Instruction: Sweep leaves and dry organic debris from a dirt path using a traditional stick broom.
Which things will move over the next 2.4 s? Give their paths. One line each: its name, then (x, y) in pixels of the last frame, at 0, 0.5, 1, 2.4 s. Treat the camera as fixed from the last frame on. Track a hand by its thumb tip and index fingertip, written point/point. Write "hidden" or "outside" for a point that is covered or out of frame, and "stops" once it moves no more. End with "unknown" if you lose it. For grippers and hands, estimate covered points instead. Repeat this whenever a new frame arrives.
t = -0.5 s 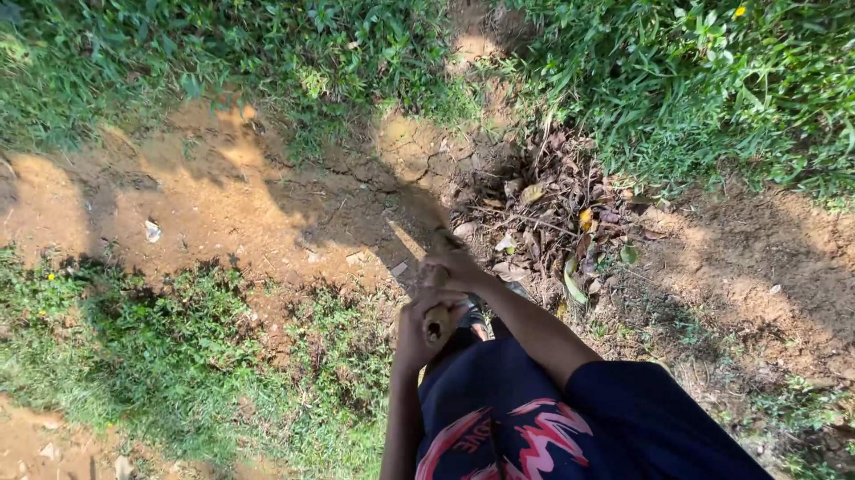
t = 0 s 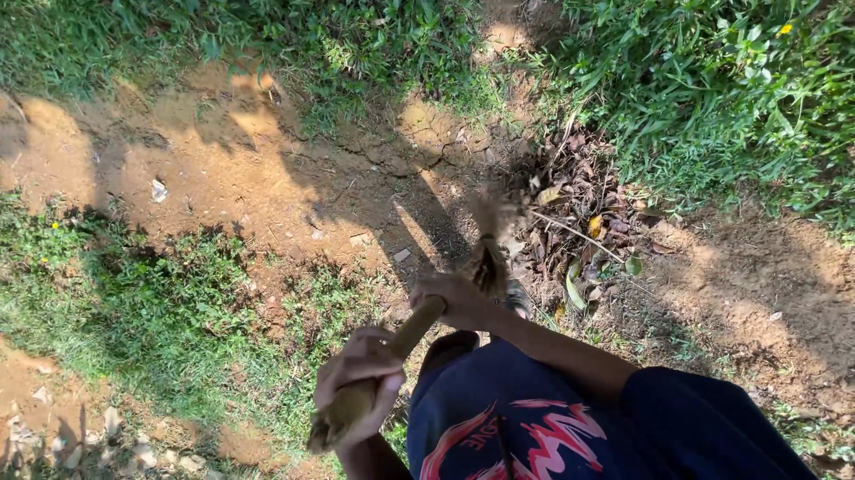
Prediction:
stick broom with wooden handle: (434, 307) (461, 289) (444, 265) (459, 244)
left hand: (410, 367)/(396, 362) (459, 326)/(453, 313) (468, 313)/(460, 300) (473, 275)/(435, 225)
right hand: (421, 313)/(413, 304) (450, 302)/(442, 293) (423, 271)/(419, 262) (442, 260)/(438, 243)

